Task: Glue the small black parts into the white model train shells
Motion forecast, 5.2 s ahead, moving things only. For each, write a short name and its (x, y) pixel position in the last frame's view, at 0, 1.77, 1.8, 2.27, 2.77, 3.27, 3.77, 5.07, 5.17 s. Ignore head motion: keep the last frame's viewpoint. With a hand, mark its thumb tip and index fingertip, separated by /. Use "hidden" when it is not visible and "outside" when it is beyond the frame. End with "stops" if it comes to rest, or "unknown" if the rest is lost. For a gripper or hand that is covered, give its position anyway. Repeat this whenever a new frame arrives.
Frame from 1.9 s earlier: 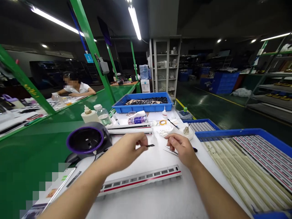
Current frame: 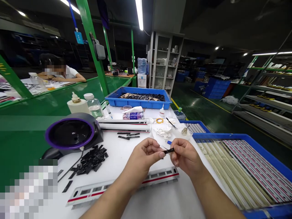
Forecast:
white model train shell with red stripe: (118, 187) (118, 187) (118, 187) (123, 196) (89, 203) (88, 197) (84, 200) (92, 183) (92, 180)
small black plastic part: (169, 151) (168, 142) (168, 143) (174, 144) hidden hidden hidden (148, 159) (148, 156)
left hand: (167, 154)/(158, 148) (106, 150)/(107, 157) (106, 149)/(107, 158) (156, 184)/(159, 165) (135, 173)/(134, 168) (134, 174)/(134, 162) (134, 172)/(131, 157) (141, 165)/(146, 165) (140, 164)/(146, 164)
right hand: (175, 146)/(174, 150) (170, 139)/(168, 139) (169, 139)/(167, 140) (176, 141)/(174, 143) (155, 163)/(152, 168) (155, 168)/(155, 169) (155, 168)/(154, 169) (148, 141)/(149, 136) (149, 140)/(149, 137)

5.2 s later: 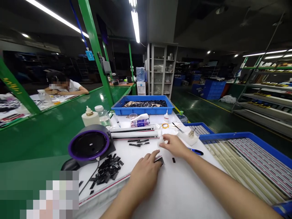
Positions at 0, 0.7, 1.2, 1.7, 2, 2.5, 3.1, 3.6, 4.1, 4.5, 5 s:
white needle-tip glue bottle: (161, 141) (184, 136) (181, 149) (179, 149) (179, 149) (178, 149) (179, 148) (180, 147) (185, 142) (185, 135) (168, 140)
right hand: (160, 144)/(160, 142) (185, 136)/(180, 136) (175, 146)/(173, 154) (172, 146)/(171, 154) (172, 146)/(171, 154) (172, 146)/(171, 154) (173, 145)/(171, 153) (173, 144)/(172, 152) (183, 136)/(177, 144) (185, 132)/(181, 133) (167, 142)/(167, 137)

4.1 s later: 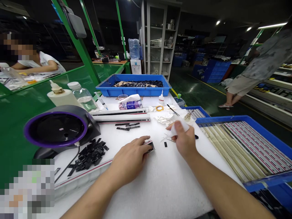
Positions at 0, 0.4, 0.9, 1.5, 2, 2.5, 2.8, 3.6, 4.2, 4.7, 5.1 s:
white needle-tip glue bottle: (177, 128) (179, 118) (158, 124) (157, 128) stops
thin applicator stick: hidden hidden hidden (198, 111) (192, 112) (198, 110) (189, 112) (165, 133) (158, 139) (157, 139) (171, 127)
right hand: (176, 120)/(169, 129) (179, 116)/(175, 116) (159, 127)/(158, 121) (200, 107)/(199, 106) (195, 108)/(195, 111) (208, 103)/(206, 109) (194, 107)/(195, 111) (172, 121)/(176, 125) (156, 134)/(161, 137) (156, 134)/(161, 137) (178, 118)/(179, 121)

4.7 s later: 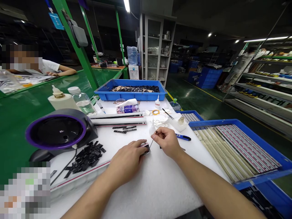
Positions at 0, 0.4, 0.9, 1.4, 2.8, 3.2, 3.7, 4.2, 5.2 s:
thin applicator stick: (153, 141) (165, 129) (191, 113) (182, 116) hidden hidden hidden hidden hidden
small black plastic part: (161, 147) (161, 147) (161, 147) (161, 147) (160, 146) (163, 153) (163, 154) (161, 159) (148, 143)
left hand: (142, 154)/(150, 153) (142, 154)/(149, 153) (141, 154)/(149, 153) (142, 154)/(149, 153) (142, 152)/(149, 150) (142, 152)/(149, 149) (142, 156)/(147, 155) (148, 161)/(154, 156) (148, 145)/(147, 140)
right hand: (152, 136)/(156, 139) (171, 121)/(173, 124) (196, 109)/(196, 112) (183, 115)/(184, 112) (164, 147)/(160, 146) (167, 147)/(163, 151) (168, 154)/(164, 155) (164, 159)/(163, 159) (155, 144)/(147, 145)

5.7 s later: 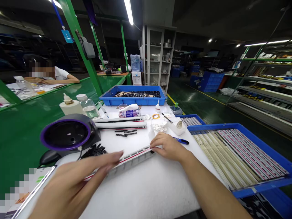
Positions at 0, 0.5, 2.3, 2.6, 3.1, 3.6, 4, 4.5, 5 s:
white model train shell with red stripe: (120, 163) (111, 168) (116, 172) (134, 172) (130, 174) (141, 172) (138, 173) stops
white needle-tip glue bottle: (152, 133) (152, 133) (152, 133) (145, 132) (120, 138) (100, 172) (96, 173) stops
small black plastic part: (152, 152) (151, 154) (160, 158) (173, 167) (165, 170) stops
small black plastic part: (101, 173) (35, 214) hidden (90, 184) hidden hidden hidden hidden hidden
right hand: (153, 150)/(150, 150) (152, 148)/(148, 149) (154, 135)/(155, 127) (144, 134)/(143, 132) (119, 138)/(117, 136) (85, 174)/(90, 181) (82, 175)/(86, 185) (83, 173)/(91, 185) (84, 173)/(95, 184)

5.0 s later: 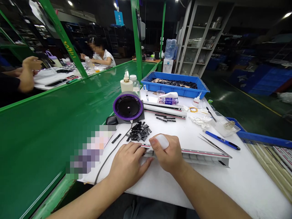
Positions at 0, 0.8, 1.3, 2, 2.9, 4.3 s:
white model train shell with red stripe: (184, 155) (184, 155) (184, 155) (184, 155) (182, 154) (177, 152)
white needle-tip glue bottle: (161, 142) (161, 142) (162, 141) (163, 141) (205, 122) (196, 125)
right hand: (152, 139)/(157, 151) (152, 138)/(157, 151) (153, 138)/(160, 151) (153, 139)/(159, 152) (207, 117)/(194, 122) (200, 128)/(197, 122)

